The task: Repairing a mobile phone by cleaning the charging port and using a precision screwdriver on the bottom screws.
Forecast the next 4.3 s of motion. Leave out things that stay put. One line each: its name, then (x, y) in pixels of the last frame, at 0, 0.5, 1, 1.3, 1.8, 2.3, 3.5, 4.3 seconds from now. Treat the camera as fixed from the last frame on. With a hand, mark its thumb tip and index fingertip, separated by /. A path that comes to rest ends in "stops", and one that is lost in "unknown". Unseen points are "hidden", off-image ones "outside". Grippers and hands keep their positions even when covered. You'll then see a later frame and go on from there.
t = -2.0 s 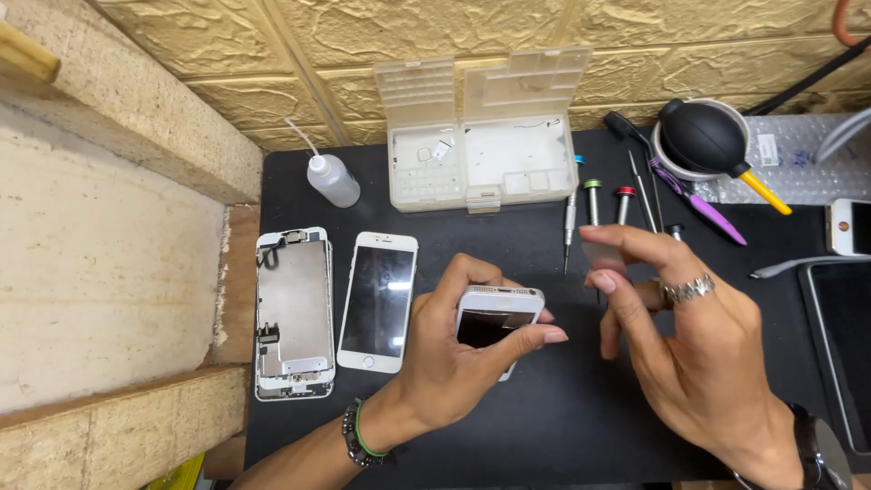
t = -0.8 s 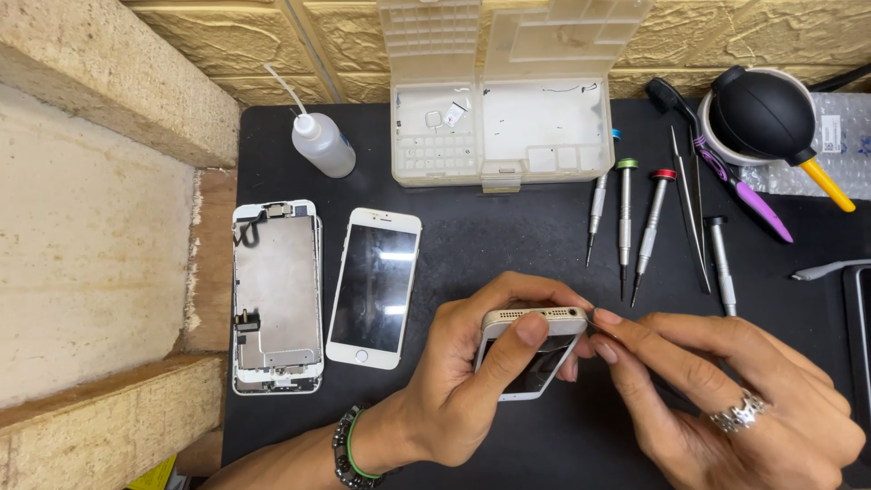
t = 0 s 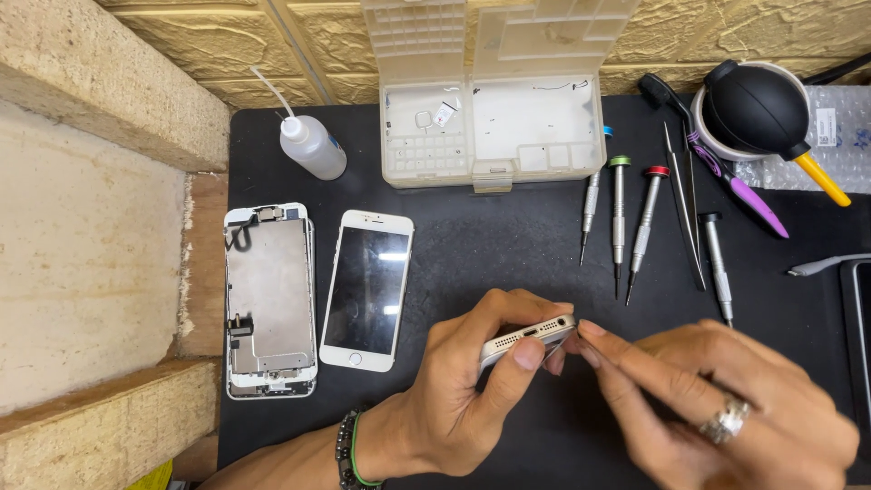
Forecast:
right hand: (582, 328)/(596, 330) (586, 344)/(595, 313) (592, 322)/(585, 330) (592, 353)/(590, 318) (571, 337)/(592, 323) (578, 330)/(582, 339) (570, 337)/(586, 340) (592, 346)/(599, 329)

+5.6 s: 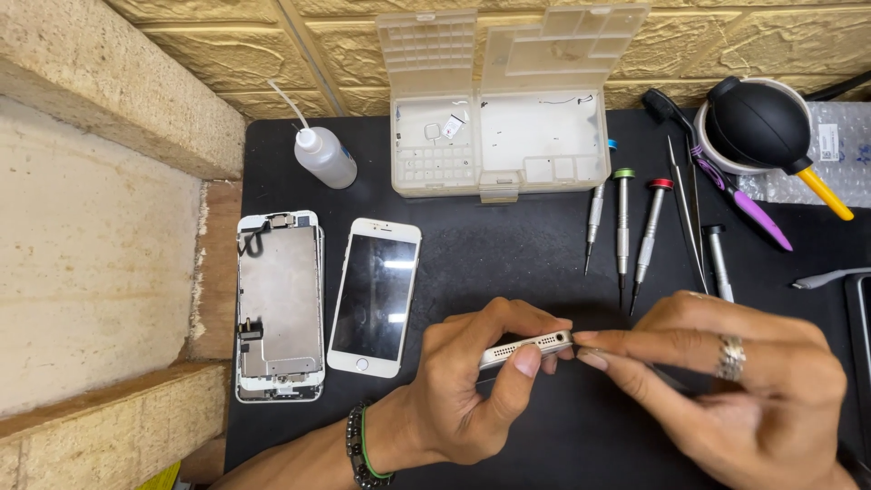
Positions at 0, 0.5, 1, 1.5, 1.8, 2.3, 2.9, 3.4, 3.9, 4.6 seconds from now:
left hand: (533, 347)/(560, 332) (533, 348)/(559, 330) (523, 343)/(550, 326) (527, 353)/(554, 334) (530, 353)/(555, 337) (533, 355)/(559, 341) (529, 352)/(551, 334) (539, 369)/(562, 347) (530, 356)/(552, 337) (493, 380)/(559, 343)
right hand: (593, 366)/(592, 333) (583, 355)/(589, 330) (578, 342)/(596, 340) (677, 351)/(619, 368) (579, 352)/(594, 345) (596, 355)/(586, 341) (580, 335)/(582, 348) (611, 367)/(594, 355) (581, 346)/(592, 352) (595, 343)/(592, 352)

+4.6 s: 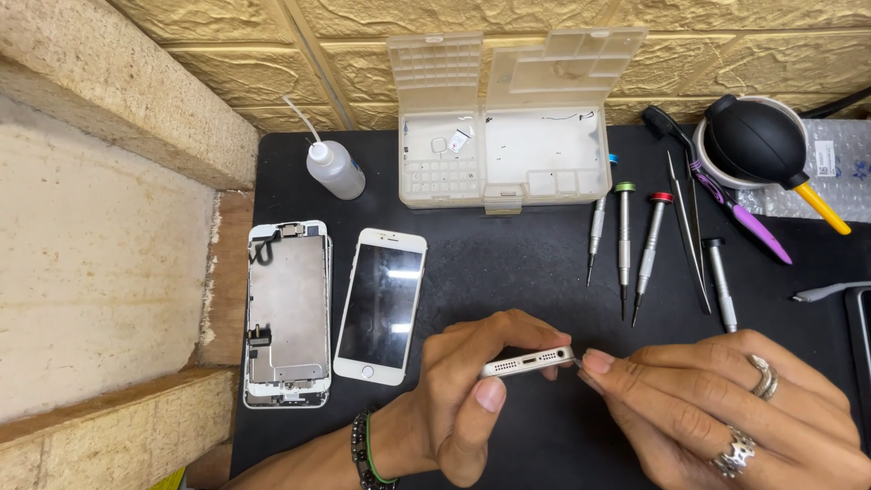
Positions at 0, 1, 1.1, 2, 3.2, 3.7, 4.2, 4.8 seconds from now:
left hand: (495, 382)/(559, 349) (509, 382)/(560, 355) (509, 382)/(560, 356) (497, 365)/(555, 347) (501, 375)/(554, 346) (500, 364)/(554, 344) (497, 355)/(552, 344) (492, 362)/(550, 348)
right hand: (595, 350)/(591, 357) (602, 377)/(583, 362) (595, 367)/(583, 369) (578, 352)/(597, 352) (604, 367)/(590, 368) (596, 362)/(595, 363) (579, 356)/(600, 343) (583, 354)/(592, 369)

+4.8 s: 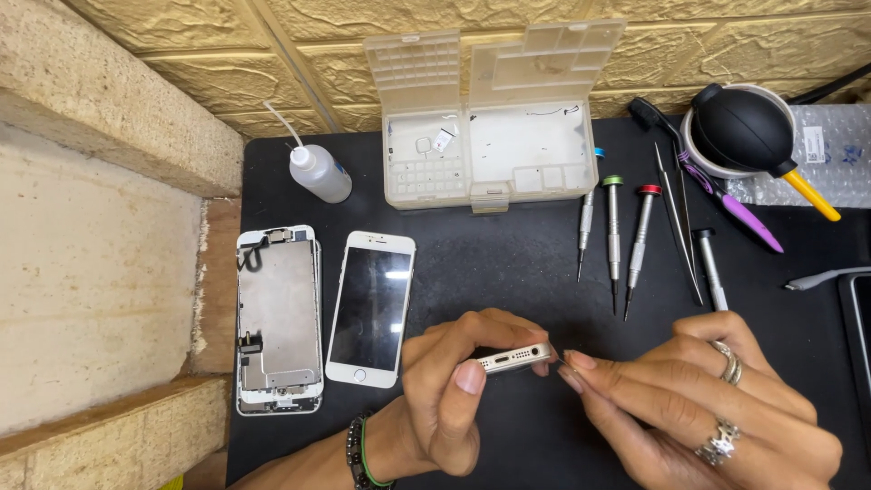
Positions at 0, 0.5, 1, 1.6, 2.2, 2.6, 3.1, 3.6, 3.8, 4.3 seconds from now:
small gold and white smartphone: (512, 359) (514, 364) (513, 362) (517, 371) (523, 375) (499, 348) (507, 347) (534, 372) (538, 377) (532, 387)
thin flat metal pry blade: (557, 355) (559, 357) (560, 359) (562, 367) (572, 362) (677, 311) (671, 302) stops
silver precision screwdriver with black cap: (713, 282) (713, 282) (713, 282) (713, 282) (713, 282) (713, 282) (713, 282) (760, 276) (805, 312) (704, 404)
left hand: (474, 363)/(534, 346) (479, 372)/(536, 350) (477, 371)/(536, 343) (485, 380)/(537, 351) (494, 383)/(547, 358) (517, 353)/(535, 317) (547, 340)/(544, 320) (570, 374)/(589, 348) (576, 381)/(598, 350) (571, 388)/(600, 361)
right hand: (569, 351)/(577, 367) (576, 347)/(583, 368) (569, 360)/(571, 371) (595, 382)/(575, 372) (591, 372)/(582, 361) (691, 299)/(677, 251) (702, 285)/(718, 269) (751, 296)/(761, 228) (789, 296)/(857, 194) (679, 363)/(787, 325)

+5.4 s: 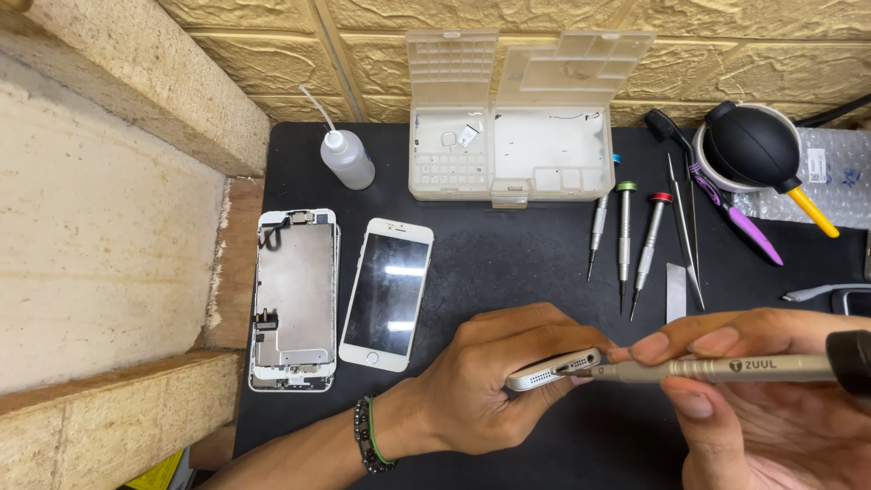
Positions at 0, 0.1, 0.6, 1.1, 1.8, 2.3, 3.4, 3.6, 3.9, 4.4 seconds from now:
small gold and white smartphone: (551, 370) (552, 370) (552, 368) (552, 366) (551, 368) (546, 354) (544, 355) (518, 324) (494, 298) (495, 302)
silver precision screwdriver with black cap: (728, 367) (729, 367) (727, 364) (722, 386) (716, 349) (771, 154) (608, 177) (688, 176) (729, 266) (696, 284)
left hand: (593, 372)/(612, 354) (595, 369)/(614, 352) (593, 368)/(613, 352) (587, 364)/(603, 345) (589, 368)/(605, 344) (585, 354)/(606, 336) (580, 354)/(601, 336) (577, 329)/(578, 291) (570, 311)/(566, 280) (566, 312)/(565, 284)
right hand: (675, 352)/(695, 355) (676, 349)/(702, 353) (675, 353)/(701, 351) (632, 369)/(670, 356) (661, 351)/(652, 326) (758, 153)/outside (615, 171)/(691, 156) (686, 172)/(807, 131) (709, 265)/(735, 257) (651, 286)/(677, 290)

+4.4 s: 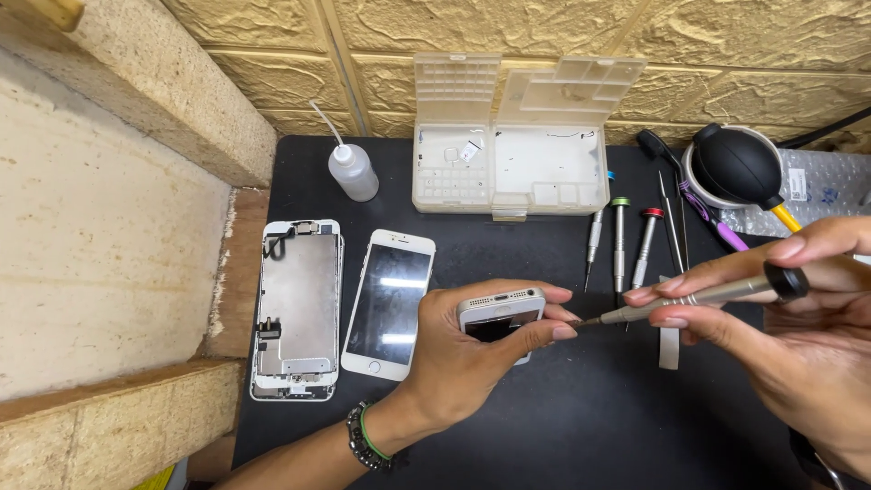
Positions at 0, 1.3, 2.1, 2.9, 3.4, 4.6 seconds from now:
small gold and white smartphone: (501, 316) (518, 333) (546, 363) (549, 369) (534, 357) (536, 356)
silver precision screwdriver with black cap: (694, 299) (736, 286) (706, 379) (703, 395) (693, 385) (690, 371)
left hand: (570, 326)/(568, 299) (583, 346)/(581, 308) (593, 369)/(596, 338) (598, 375)/(601, 346) (533, 379)/(593, 344) (504, 338)/(587, 352)
right hand: (650, 301)/(675, 305) (750, 288)/(732, 267) (718, 368)/(711, 349) (701, 389)/(691, 369) (649, 384)/(678, 359) (640, 360)/(669, 349)

